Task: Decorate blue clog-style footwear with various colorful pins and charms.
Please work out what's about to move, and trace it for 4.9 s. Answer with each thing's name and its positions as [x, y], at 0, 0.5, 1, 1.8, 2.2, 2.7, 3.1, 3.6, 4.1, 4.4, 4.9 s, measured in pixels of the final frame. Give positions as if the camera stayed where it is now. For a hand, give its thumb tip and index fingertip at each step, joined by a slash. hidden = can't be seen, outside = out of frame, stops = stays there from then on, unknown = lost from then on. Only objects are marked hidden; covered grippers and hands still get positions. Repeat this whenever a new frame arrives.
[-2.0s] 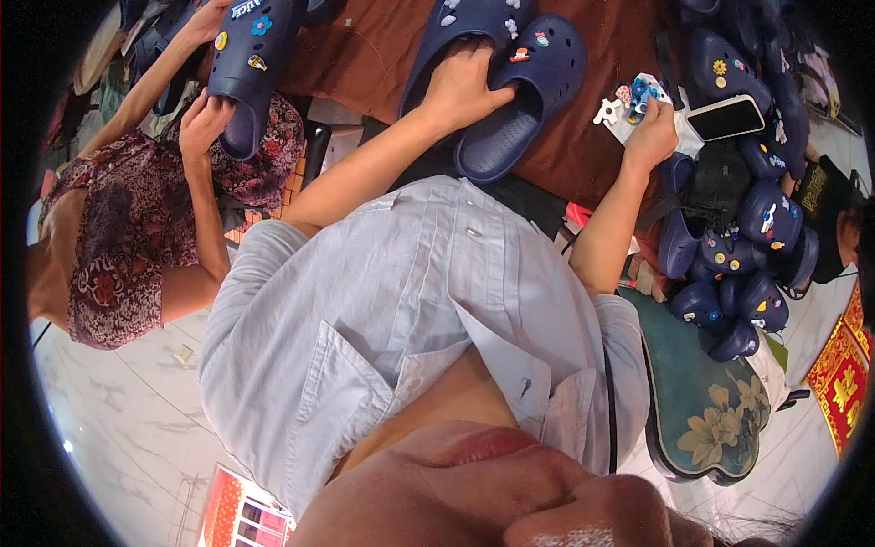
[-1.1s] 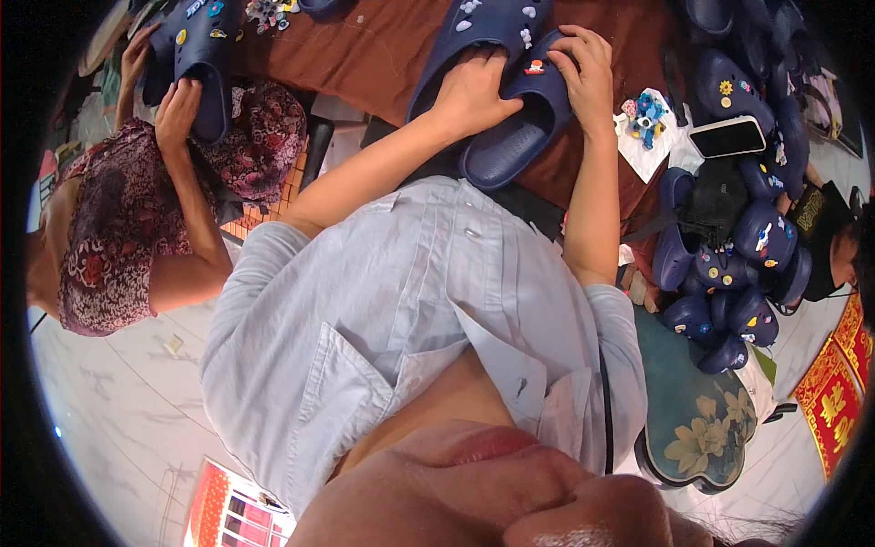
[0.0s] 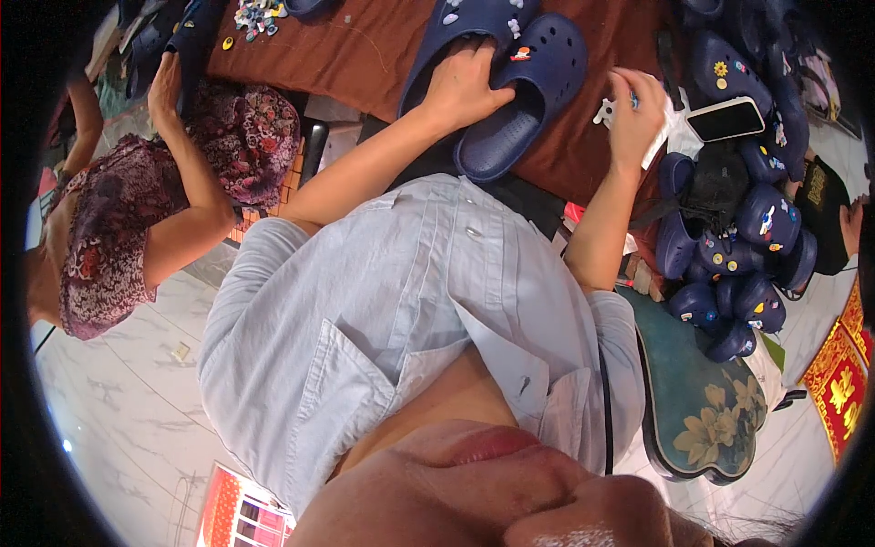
navy blue clog: [458, 38] [458, 38] [463, 41] [470, 44] [467, 47] [471, 44] stops
small pale figure charm: [514, 27] [510, 28] [518, 32] [526, 34] [521, 32] [524, 33] [518, 25] [519, 26] [535, 34] [647, 83] hidden
left hand: [509, 91]/[491, 45] [510, 92]/[490, 55] [513, 97]/[495, 53] [518, 99]/[501, 56] [523, 85]/[486, 38] [525, 89]/[487, 39] [519, 56]/[506, 39] [506, 63]/[503, 44] [506, 65]/[505, 49] [515, 55]/[509, 47] [499, 31]/[507, 36]
right hand: [610, 79]/[616, 73] [517, 59]/[520, 53] [532, 57]/[537, 55] [533, 50]/[538, 45] [526, 60]/[531, 52] [643, 70]/[639, 70] [659, 96]/[661, 103] [565, 41]/[563, 21] [535, 39]/[544, 25] [639, 92]/[652, 89] [586, 13]/[589, 2]

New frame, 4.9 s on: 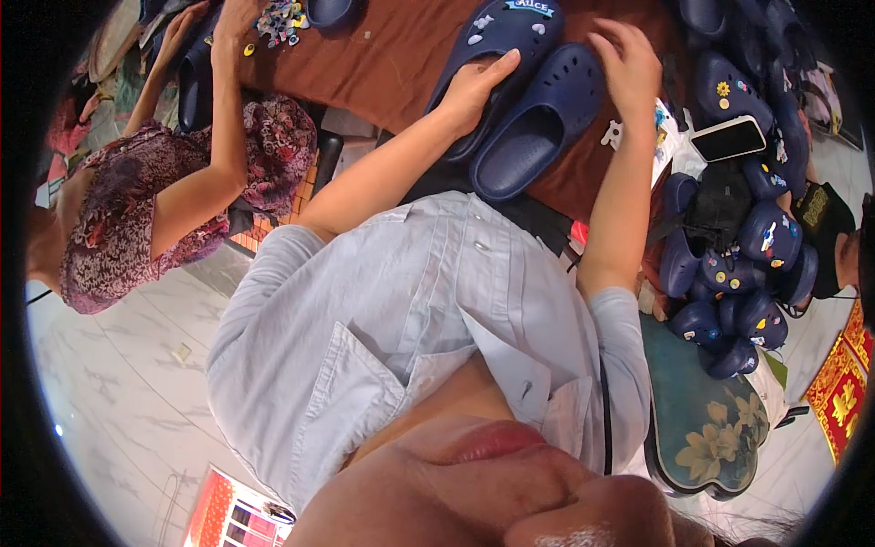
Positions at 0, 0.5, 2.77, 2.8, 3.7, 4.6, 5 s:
blue and white name charm: [529, 7] [516, 13] [489, 24] [486, 26] hidden hidden hidden
left hand: [516, 53]/[522, 59] [518, 57]/[521, 70] [529, 63]/[540, 55] [526, 62]/[537, 54] [530, 65]/[539, 60] [536, 72]/[546, 60] [529, 65]/[539, 56]
right hand: [597, 37]/[600, 27] [528, 12]/[530, 4] [508, 21]/[493, 6] [498, 23]/[482, 10] [659, 118]/[662, 106] [497, 46]/[485, 41] [504, 39]/[494, 33]

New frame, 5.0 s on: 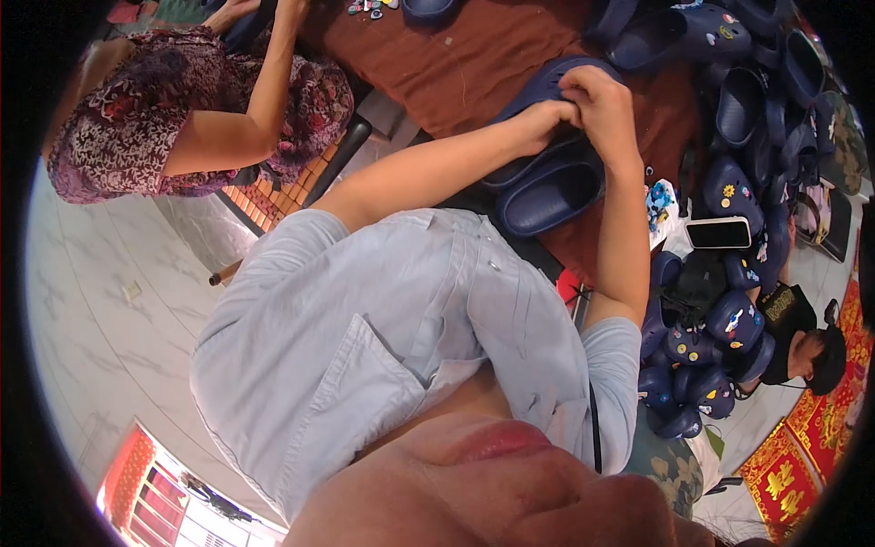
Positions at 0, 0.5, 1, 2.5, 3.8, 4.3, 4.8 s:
navy blue clog: [540, 109] [553, 108] [524, 96] [519, 113] stops
round yellow charm: hidden hidden hidden [654, 204] [624, 153] stops
left hand: [577, 122]/[587, 117] [582, 111]/[589, 113] [534, 78]/[554, 86] [561, 145]/[583, 140] [569, 176]/[605, 175] stops
right hand: [571, 93]/[566, 85] [687, 237]/[697, 234] [655, 228]/[663, 225] [652, 207]/[662, 203] [622, 159]/[630, 154] stops

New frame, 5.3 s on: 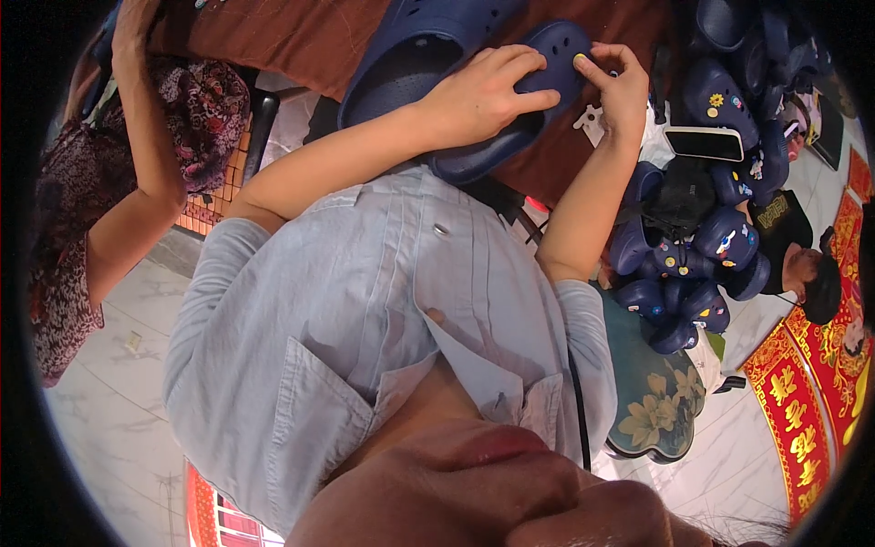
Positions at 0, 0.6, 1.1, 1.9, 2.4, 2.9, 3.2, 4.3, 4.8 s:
small white and pink charm: hidden hidden hidden hidden hidden [605, 95] [568, 87] [566, 90] [560, 90]
left hand: [515, 105]/[558, 99] [514, 96]/[556, 94] [508, 88]/[552, 87] [496, 82]/[547, 81] [500, 84]/[549, 83] [502, 82]/[549, 82] [503, 83]/[551, 84] [505, 87]/[553, 85] [505, 91]/[552, 87]
right hand: [576, 61]/[590, 48] [568, 54]/[589, 32] [580, 70]/[582, 57] [638, 116]/[646, 112] [601, 95]/[608, 84] [607, 97]/[615, 96] [574, 93]/[577, 91] [566, 94]/[573, 93] [558, 91]/[578, 86]

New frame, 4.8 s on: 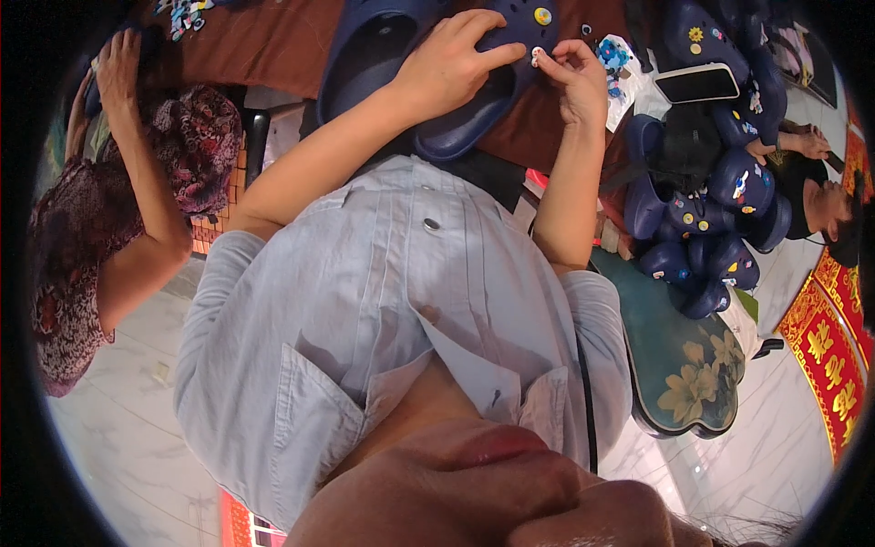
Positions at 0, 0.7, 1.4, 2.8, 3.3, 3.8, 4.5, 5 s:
right hand: [536, 58]/[555, 49] [529, 54]/[550, 49] [538, 67]/[544, 55] [542, 66]/[544, 53] [533, 60]/[547, 66] [545, 63]/[554, 56] [538, 67]/[545, 59] [532, 76]/[534, 56]

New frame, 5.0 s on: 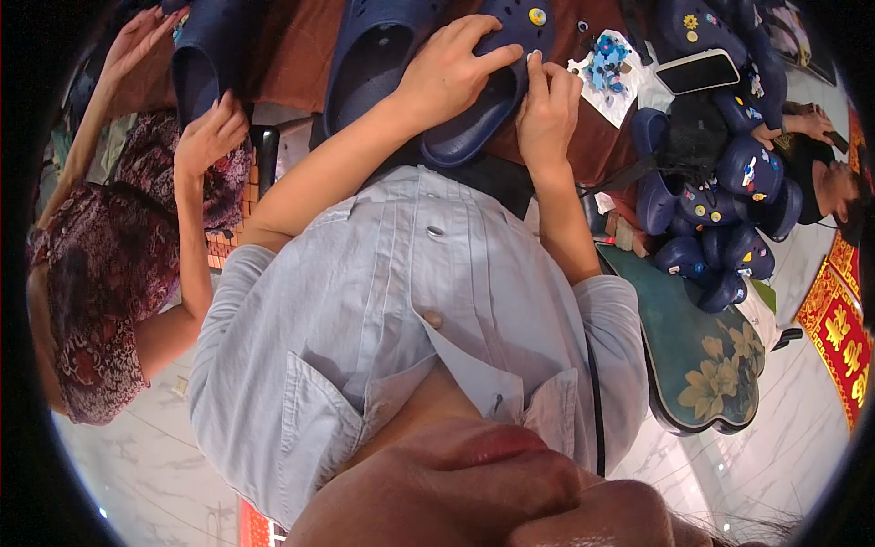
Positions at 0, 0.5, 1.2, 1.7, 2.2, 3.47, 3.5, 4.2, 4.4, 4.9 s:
right hand: [533, 79]/[534, 58] [533, 78]/[535, 54] [525, 55]/[545, 41] [522, 56]/[553, 19] [531, 61]/[540, 54] [533, 66]/[538, 56] [534, 68]/[537, 57] [537, 69]/[543, 61] [533, 67]/[550, 58] [521, 63]/[557, 46]

